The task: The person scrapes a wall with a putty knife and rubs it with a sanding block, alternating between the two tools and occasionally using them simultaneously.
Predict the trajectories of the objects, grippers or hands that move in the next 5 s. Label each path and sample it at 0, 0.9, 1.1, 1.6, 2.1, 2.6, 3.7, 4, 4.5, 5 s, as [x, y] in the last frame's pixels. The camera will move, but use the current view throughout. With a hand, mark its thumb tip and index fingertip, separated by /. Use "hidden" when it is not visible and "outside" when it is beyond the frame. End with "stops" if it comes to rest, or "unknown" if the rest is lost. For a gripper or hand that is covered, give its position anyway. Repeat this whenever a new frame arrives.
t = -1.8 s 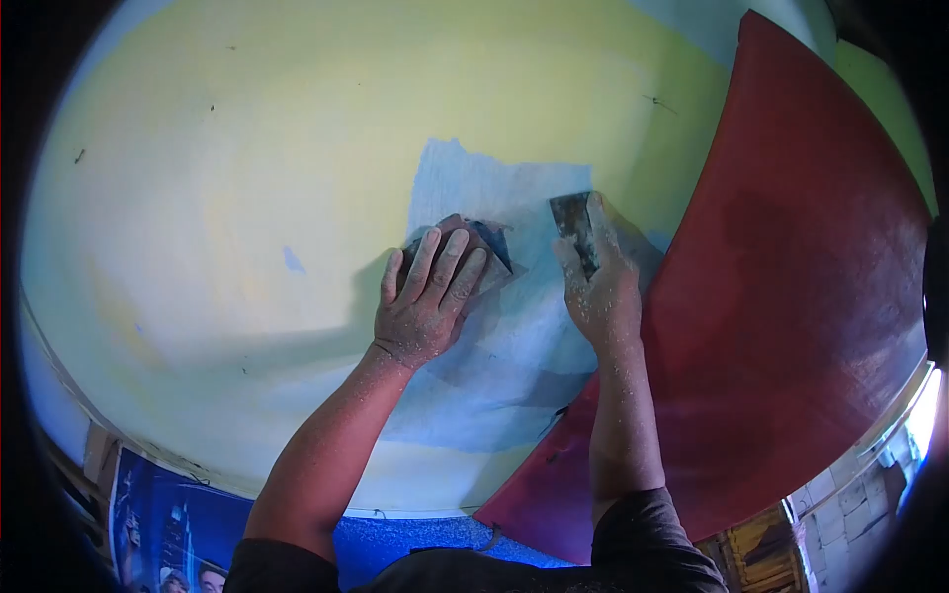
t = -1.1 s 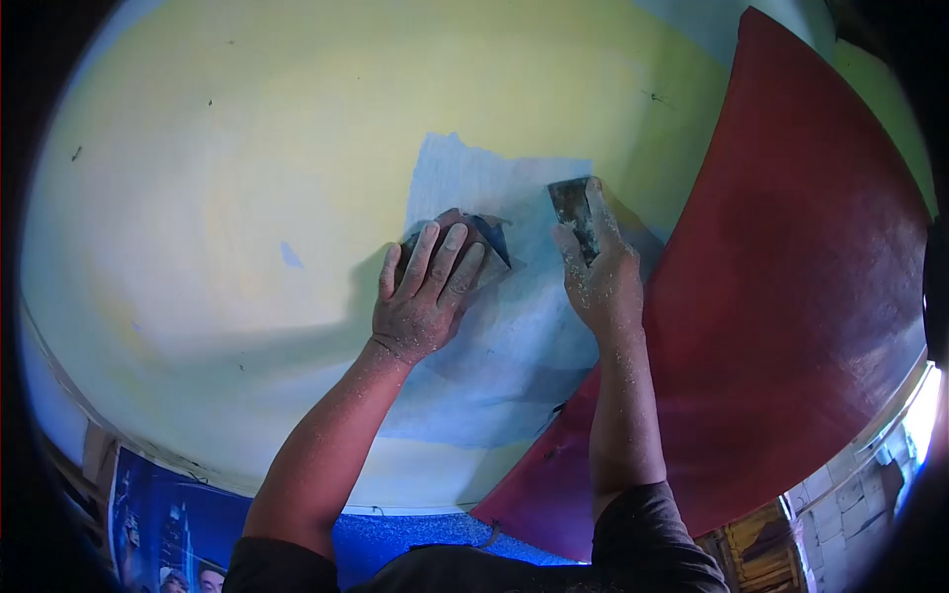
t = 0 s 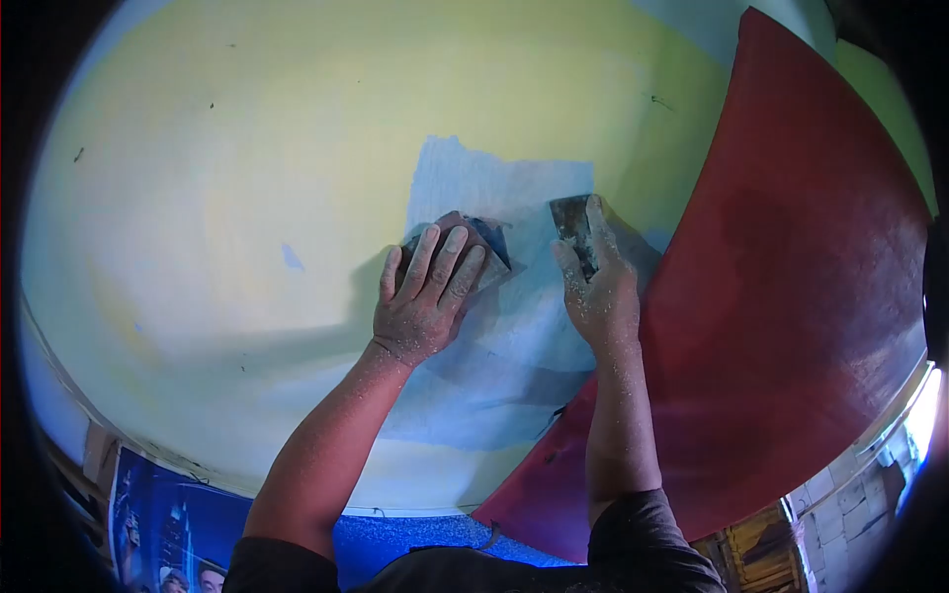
folded sandpaper block: [460, 251] [460, 249] [460, 249] [459, 250] [459, 250] [444, 316] [479, 427] [478, 442] [473, 448] [401, 455]
putty knife: [577, 242] [583, 210] [580, 231] [567, 283] [536, 374] [525, 419] [516, 427] [529, 421] [522, 433] [447, 466]
right hand: [559, 241]/[597, 195] [562, 214]/[600, 170] [560, 230]/[597, 184] [550, 285]/[587, 241] [514, 378]/[558, 343] [505, 433]/[541, 392] [497, 440]/[509, 398] [496, 433]/[528, 393] [494, 435]/[521, 396] [423, 473]/[457, 433]

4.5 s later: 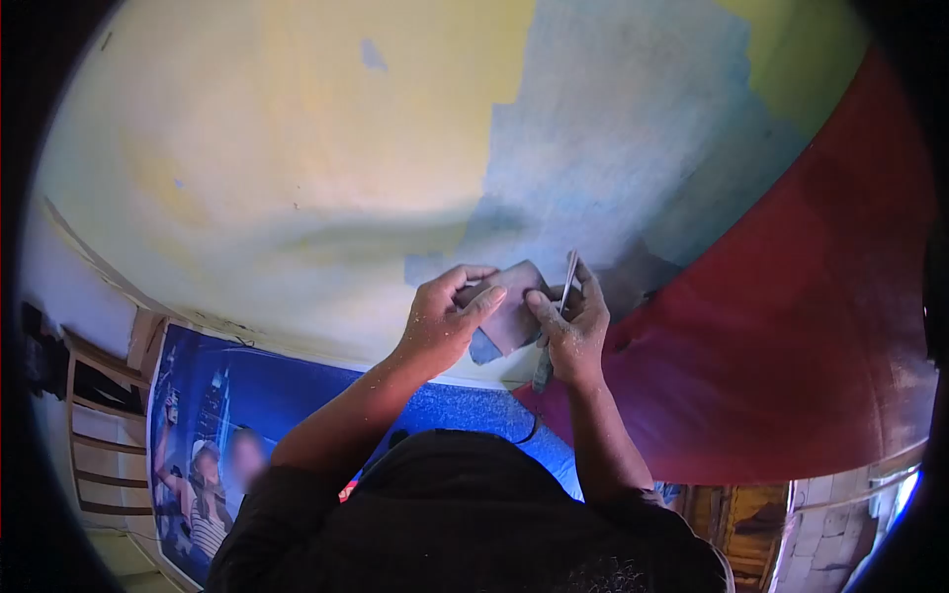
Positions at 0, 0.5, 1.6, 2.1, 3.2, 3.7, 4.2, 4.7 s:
folded sandpaper block: [504, 308] [423, 306] [430, 72] stops
putty knife: [564, 301] [471, 325] [540, 154] [539, 153] [545, 134] [542, 137] [546, 124] [543, 129]
left hand: [503, 295]/[494, 280] [418, 302]/[423, 289] [481, 125]/[469, 61] stops
right hand: [530, 296]/[570, 259] [442, 329]/[491, 289] [516, 154]/[549, 104] [511, 159]/[542, 113] [519, 142]/[553, 93] [516, 137]/[553, 92] [518, 128]/[557, 83] [518, 128]/[555, 83]

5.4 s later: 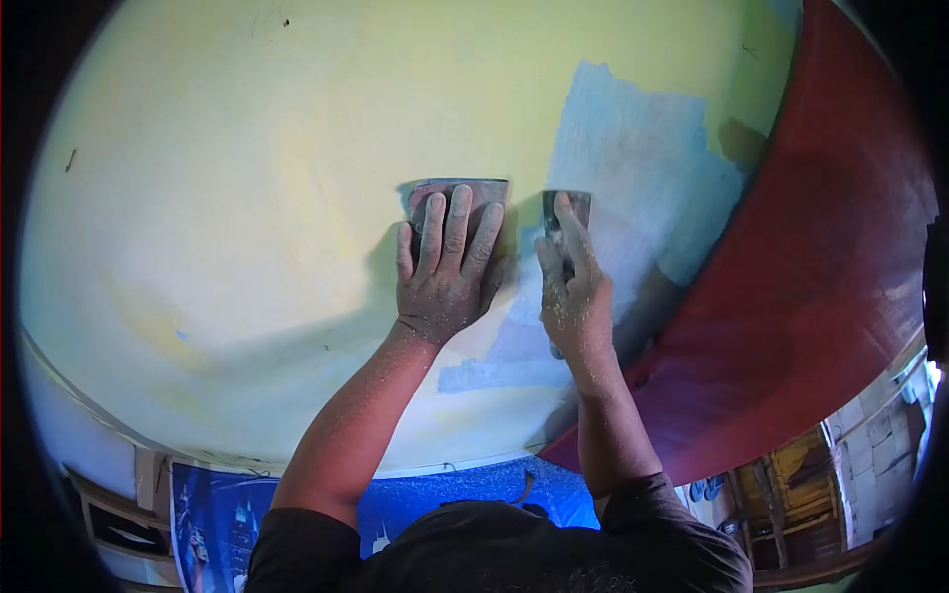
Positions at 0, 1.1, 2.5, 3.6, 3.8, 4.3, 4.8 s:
putty knife: [564, 240] [571, 199] [576, 182] [583, 153] [585, 153] [588, 134] [591, 135]
right hand: [543, 243]/[565, 197] [551, 202]/[573, 154] [552, 182]/[577, 132] [558, 150]/[582, 108] [562, 148]/[585, 106] [565, 134]/[588, 90] [567, 129]/[591, 84]

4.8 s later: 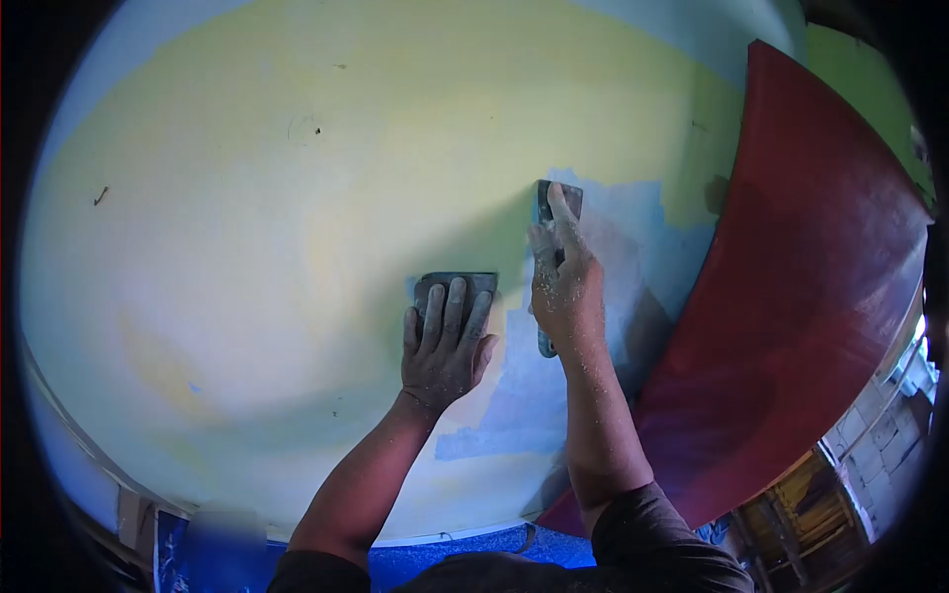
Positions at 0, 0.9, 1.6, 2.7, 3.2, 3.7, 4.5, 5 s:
folded sandpaper block: [454, 302] hidden [452, 303] [532, 195] [515, 316] [585, 207] [630, 217] [571, 220]
putty knife: [558, 234] [561, 238] [561, 229] [588, 361] [585, 368] stops
right hand: [538, 232]/[557, 191] [542, 231]/[559, 190] [540, 227]/[561, 183] [573, 376]/[607, 327] [576, 386]/[601, 340] [573, 391]/[600, 342] stops

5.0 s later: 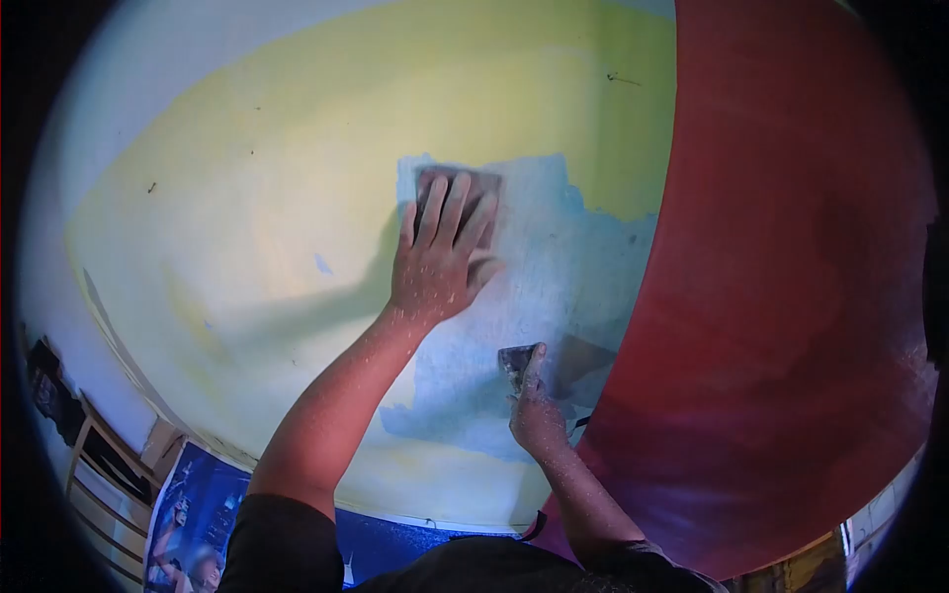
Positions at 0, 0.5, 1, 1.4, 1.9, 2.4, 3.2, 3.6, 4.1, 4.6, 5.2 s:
folded sandpaper block: [458, 206] [439, 316] [390, 218] [368, 340] [355, 244] [416, 250] [492, 226] [425, 324] [336, 302] [348, 301] [346, 300]
putty knife: [520, 375] [519, 376] [503, 276] [469, 359] [451, 328] [469, 303] [553, 293] [512, 364] [445, 352] [434, 341] [436, 331]
left hand: [500, 267]/[489, 201] [482, 350]/[463, 306] [443, 259]/[408, 202] [412, 366]/[378, 327] [395, 289]/[370, 233] [446, 296]/[436, 239] [521, 290]/[516, 226] [455, 362]/[444, 316] [383, 370]/[344, 297] stops
right hand: [513, 404]/[544, 353] [508, 401]/[545, 351] [479, 313]/[490, 257] [462, 377]/[491, 337] [445, 342]/[466, 301] [463, 315]/[489, 274] [545, 305]/[576, 264] [499, 376]/[531, 338] [434, 365]/[444, 330] [424, 352]/[435, 319] [425, 347]/[436, 312]

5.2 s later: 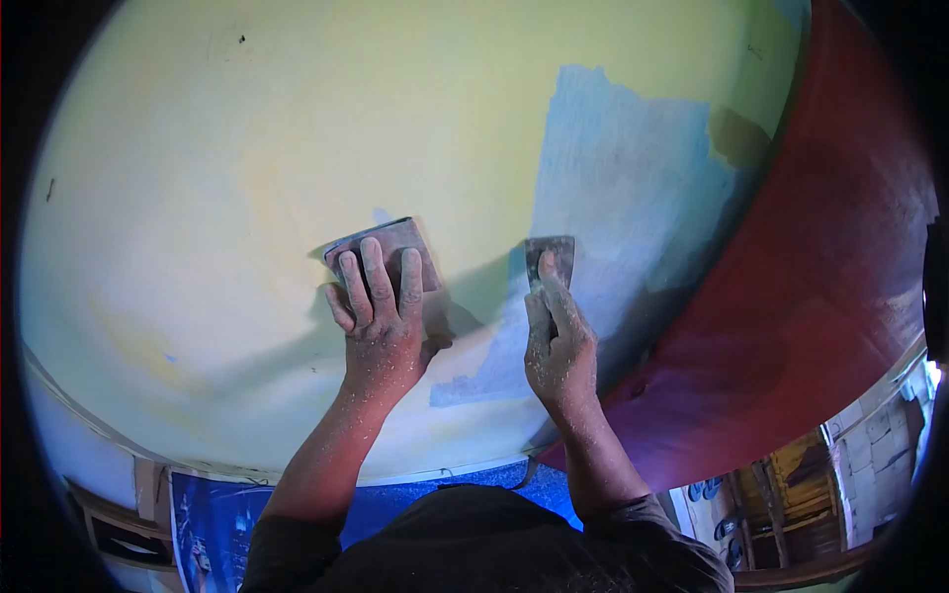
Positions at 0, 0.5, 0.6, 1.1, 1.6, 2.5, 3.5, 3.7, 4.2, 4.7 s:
putty knife: [550, 280] [549, 275] [550, 273] [550, 269] [547, 266] [547, 258] [546, 240] [549, 259] [552, 216] [554, 223]
right hand: [534, 302]/[548, 257] [533, 298]/[548, 248] [533, 296]/[547, 247] [532, 293]/[544, 246] [532, 290]/[541, 249] [531, 281]/[539, 241] [526, 264]/[541, 210] [526, 273]/[542, 220] [532, 237]/[547, 190] [533, 237]/[549, 179]

